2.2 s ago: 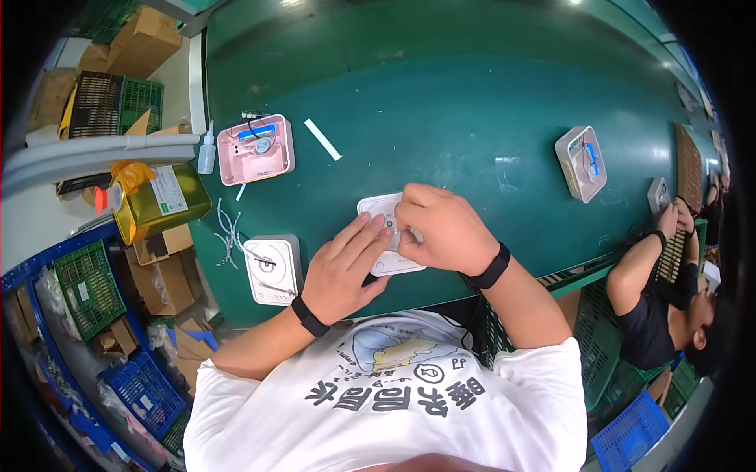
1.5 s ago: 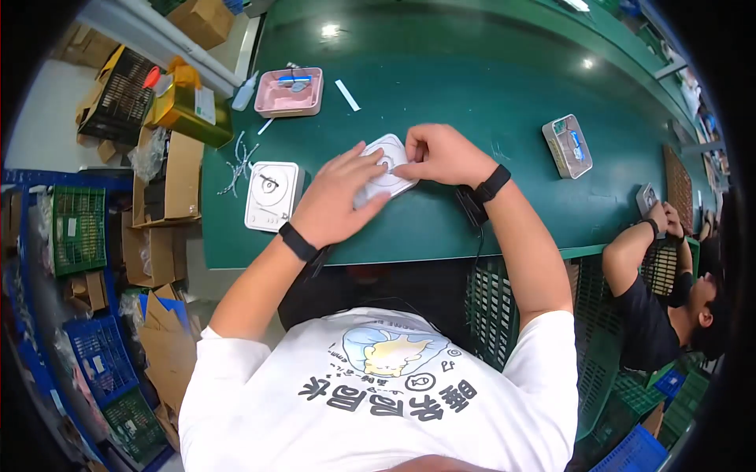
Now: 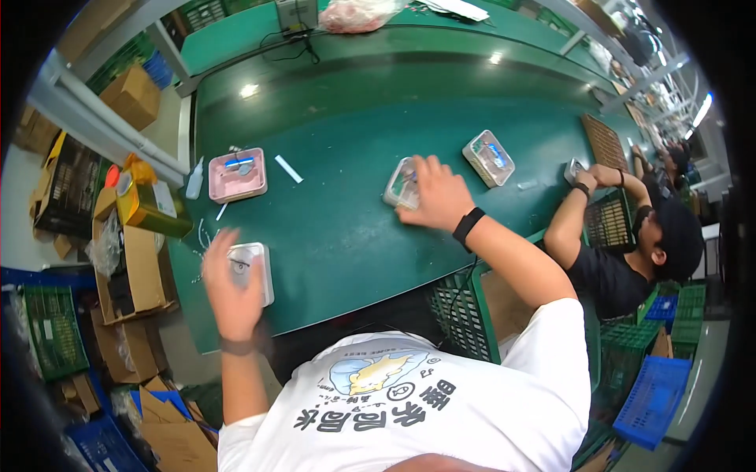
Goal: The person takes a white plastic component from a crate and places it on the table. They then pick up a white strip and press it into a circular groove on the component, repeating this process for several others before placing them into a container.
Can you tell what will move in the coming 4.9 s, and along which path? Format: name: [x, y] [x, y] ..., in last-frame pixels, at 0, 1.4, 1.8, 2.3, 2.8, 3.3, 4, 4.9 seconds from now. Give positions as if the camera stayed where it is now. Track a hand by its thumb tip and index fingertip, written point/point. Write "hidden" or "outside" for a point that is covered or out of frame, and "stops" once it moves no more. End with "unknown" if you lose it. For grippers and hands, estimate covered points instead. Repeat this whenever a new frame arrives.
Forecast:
white plastic housing with wired strip: [406, 185] [487, 160] stops
white plastic housing with wired strip: [250, 274] [327, 272] stops
left hand: [259, 263]/[235, 235] [346, 309]/[296, 245] [347, 306]/[299, 245] [347, 306]/[307, 249] stops
right hand: [403, 214]/[416, 161] [348, 267]/[346, 262] [348, 261]/[348, 255] [346, 259]/[350, 250] [350, 262]/[355, 257] [349, 262]/[351, 252] [346, 263]/[351, 253] [345, 258]/[345, 241]

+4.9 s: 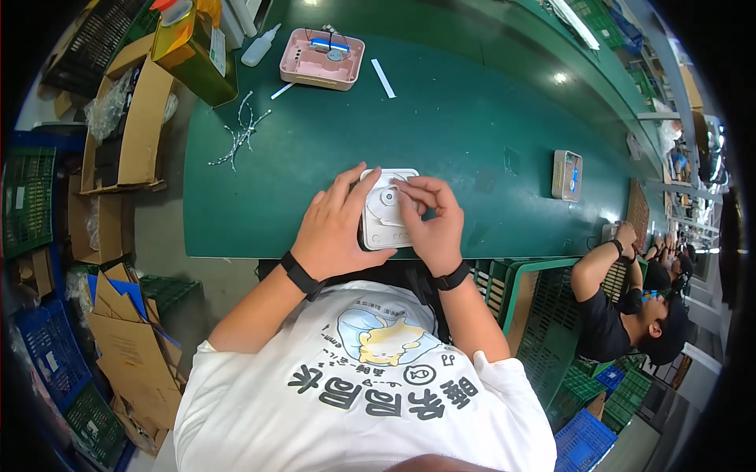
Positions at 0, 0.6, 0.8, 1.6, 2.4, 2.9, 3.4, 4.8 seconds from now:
white plastic housing with wired strip: [389, 209] [388, 207] [386, 208] [384, 209] [388, 211] [390, 210] [383, 210] [413, 175]
left hand: [386, 245]/[376, 171] [372, 205]/[365, 198] [376, 218]/[370, 211] [384, 252]/[379, 192] [382, 253]/[382, 198] [383, 249]/[393, 210] [376, 234]/[380, 212] [357, 169]/[374, 174]
right hand: [402, 198]/[410, 181] [410, 214]/[392, 182] [405, 213]/[385, 186] [385, 215]/[391, 209] [406, 213]/[406, 204] [403, 206]/[406, 195] [400, 213]/[410, 203] [422, 213]/[440, 189]

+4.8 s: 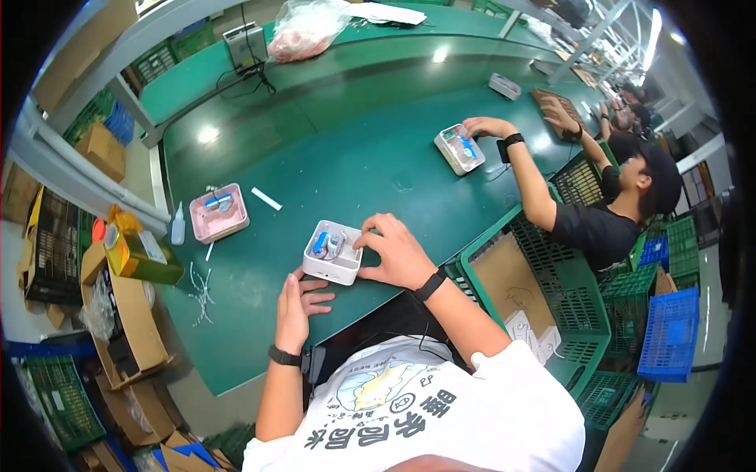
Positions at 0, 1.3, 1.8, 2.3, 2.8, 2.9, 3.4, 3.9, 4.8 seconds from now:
white plastic housing with wired strip: [333, 251] [474, 145] stops
white plastic housing with wired strip: hidden [511, 327] [504, 330] [503, 313] [513, 260] [438, 249] [261, 289] [243, 300] [242, 292]
white plastic housing with wired strip: hidden hidden [508, 354] [512, 341] [534, 282] [476, 270] [363, 220] [307, 311] [292, 285]
left hand: [292, 274]/[312, 268] [305, 287]/[304, 278] [284, 272]/[282, 269] [287, 270]/[285, 269] [371, 287]/[370, 271] [377, 279]/[390, 264] [256, 308]/[270, 299] [268, 314]/[240, 292] [289, 303]/[289, 260]
right hand: [360, 273]/[358, 247] [527, 306]/[531, 311] [510, 322]/[517, 327] [507, 305]/[511, 305] [519, 231]/[506, 221] [445, 222]/[438, 213] [367, 175]/[361, 195] [463, 238]/[464, 248] [519, 353]/[531, 352]

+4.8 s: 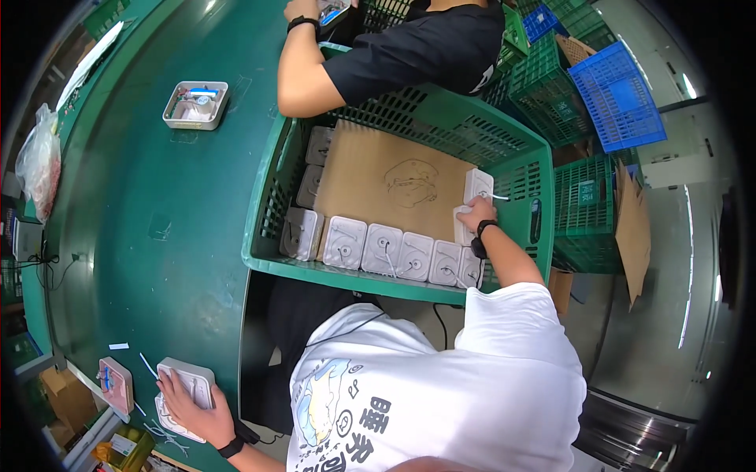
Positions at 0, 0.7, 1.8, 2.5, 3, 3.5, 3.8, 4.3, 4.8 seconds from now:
white plastic housing with wired strip: [177, 415] [177, 415] [176, 416] [178, 428] [179, 447] [172, 446] stops
white plastic housing with wired strip: [189, 383] [187, 384] [190, 379] [186, 389] [177, 407] [168, 420] stops
white plastic housing with wired strip: [465, 224] [445, 180] [389, 184] [175, 244] [172, 246] [188, 249] [193, 259] [211, 292] [211, 294]
white plastic housing with wired strip: [478, 188] [474, 187] [420, 204] [234, 317] [195, 301] [210, 318] [216, 329] [183, 352] [184, 350]
left hand: [204, 392]/[168, 371] [202, 389]/[166, 372] [208, 384]/[168, 368] [215, 383]/[180, 369] [219, 378]/[185, 369] [201, 349]/[177, 337] [248, 335]/[207, 316] [227, 343]/[191, 328] [230, 333]/[206, 322]
right hand: [457, 216]/[470, 205] [476, 188]/[482, 180] [392, 179]/[397, 172] [194, 231]/[192, 219] [172, 245]/[174, 222] [191, 271]/[178, 231] [191, 284]/[179, 237] [192, 302]/[181, 278] [201, 292]/[192, 290]

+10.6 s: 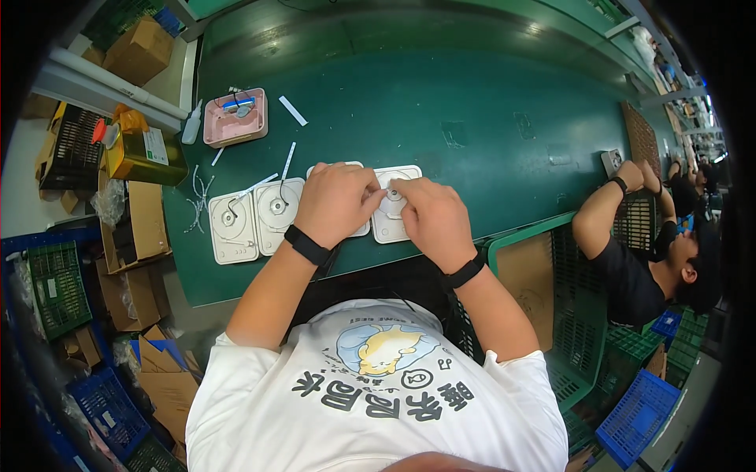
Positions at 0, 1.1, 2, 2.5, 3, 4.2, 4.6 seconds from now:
white plastic housing with wired strip: [397, 203] [397, 203] [398, 203] [398, 204] [415, 206] [421, 204] [425, 204]
left hand: [378, 193]/[370, 192] [378, 201]/[371, 199] [386, 244]/[392, 201] [384, 243]/[400, 198] [400, 225]/[403, 201] [416, 216]/[415, 207] [417, 216]/[420, 203]
right hand: [410, 201]/[397, 181] [422, 205]/[397, 180] [408, 207]/[405, 193] [411, 199]/[417, 191] [425, 205]/[438, 193] [440, 194]/[444, 198] [440, 195]/[444, 199]

